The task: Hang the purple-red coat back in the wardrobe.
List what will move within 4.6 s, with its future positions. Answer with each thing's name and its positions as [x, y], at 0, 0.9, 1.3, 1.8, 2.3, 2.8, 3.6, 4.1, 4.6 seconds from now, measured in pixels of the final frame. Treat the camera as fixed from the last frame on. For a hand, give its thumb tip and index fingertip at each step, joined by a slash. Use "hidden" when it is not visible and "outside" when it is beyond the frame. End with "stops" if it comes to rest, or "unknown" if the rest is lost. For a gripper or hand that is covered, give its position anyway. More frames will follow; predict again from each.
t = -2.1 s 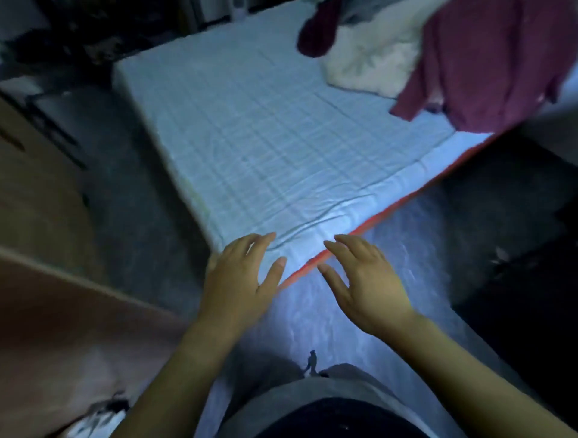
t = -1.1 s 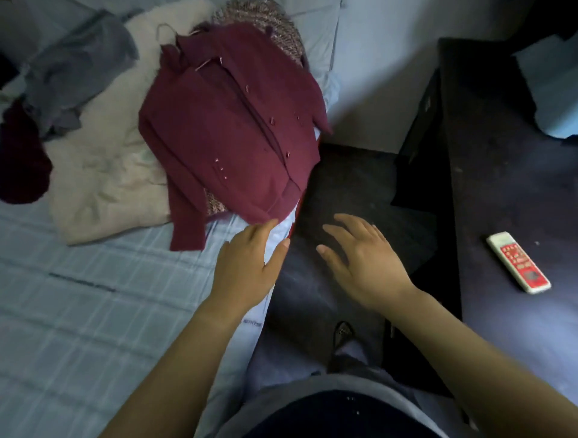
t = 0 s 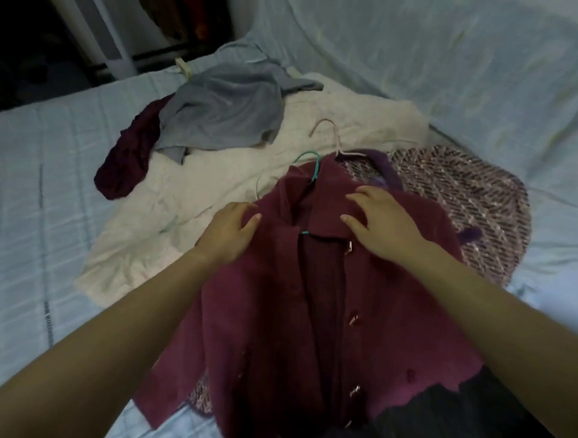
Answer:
purple-red coat on teal hanger: [325, 307] [319, 306] [270, 396] outside hidden hidden hidden hidden hidden
left hand: [258, 217]/[255, 211] [245, 219]/[236, 227] outside unknown
right hand: [344, 218]/[351, 199] [326, 201]/[319, 181] [172, 393]/[150, 367] unknown

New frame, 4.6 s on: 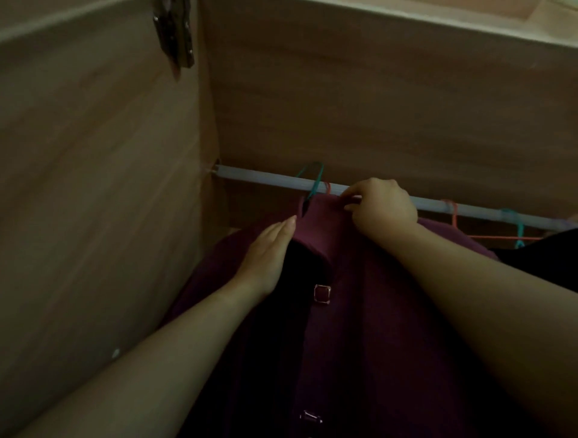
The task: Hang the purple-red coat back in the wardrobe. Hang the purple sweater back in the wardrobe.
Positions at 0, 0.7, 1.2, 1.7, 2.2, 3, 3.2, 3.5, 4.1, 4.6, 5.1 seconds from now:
left hand: [287, 218]/[294, 217] [273, 350]/[265, 319] unknown
right hand: [349, 205]/[339, 197] [399, 381]/[395, 326] unknown

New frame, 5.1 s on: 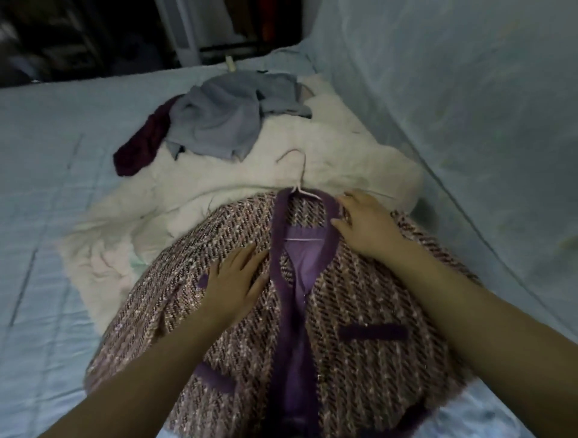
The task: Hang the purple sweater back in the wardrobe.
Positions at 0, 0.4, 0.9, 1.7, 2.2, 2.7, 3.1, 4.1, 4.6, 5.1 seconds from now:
purple tweed sweater on pink hanger: [289, 312] [290, 313] [270, 313] outside outside hidden hidden hidden hidden hidden
left hand: [268, 272]/[265, 248] [270, 266]/[264, 246] [155, 240]/[122, 204] unknown
right hand: [335, 220]/[340, 197] [322, 214]/[321, 193] [267, 217]/[257, 187] unknown

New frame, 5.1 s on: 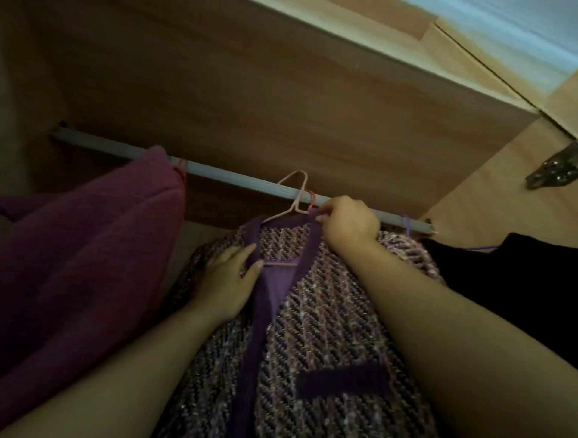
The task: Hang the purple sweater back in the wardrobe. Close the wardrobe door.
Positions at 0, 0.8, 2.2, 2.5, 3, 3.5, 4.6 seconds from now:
left hand: [258, 260]/[253, 242] [209, 387]/[219, 340] unknown
right hand: [323, 212]/[320, 211] [290, 437]/[319, 390] unknown

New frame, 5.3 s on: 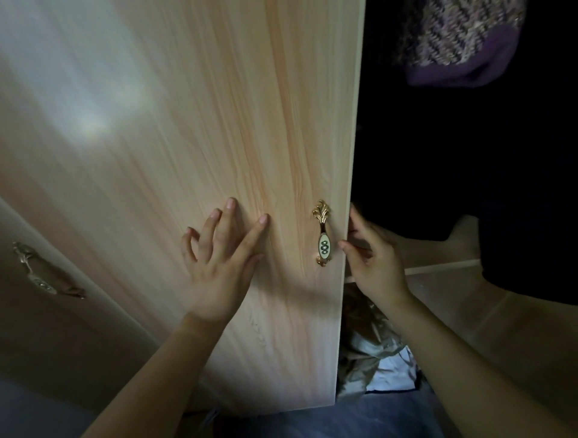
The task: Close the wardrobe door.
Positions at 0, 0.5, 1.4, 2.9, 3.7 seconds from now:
light wooden wardrobe door: [208, 172] [225, 219] stops
light wooden wardrobe door: [546, 370] [546, 370] outside [450, 159] [458, 154]
left hand: [258, 246]/[257, 213] [337, 325]/[336, 274] outside [377, 305]/[368, 253] [357, 240]/[342, 211]
right hand: [341, 244]/[354, 204] [465, 407]/[480, 358] unknown

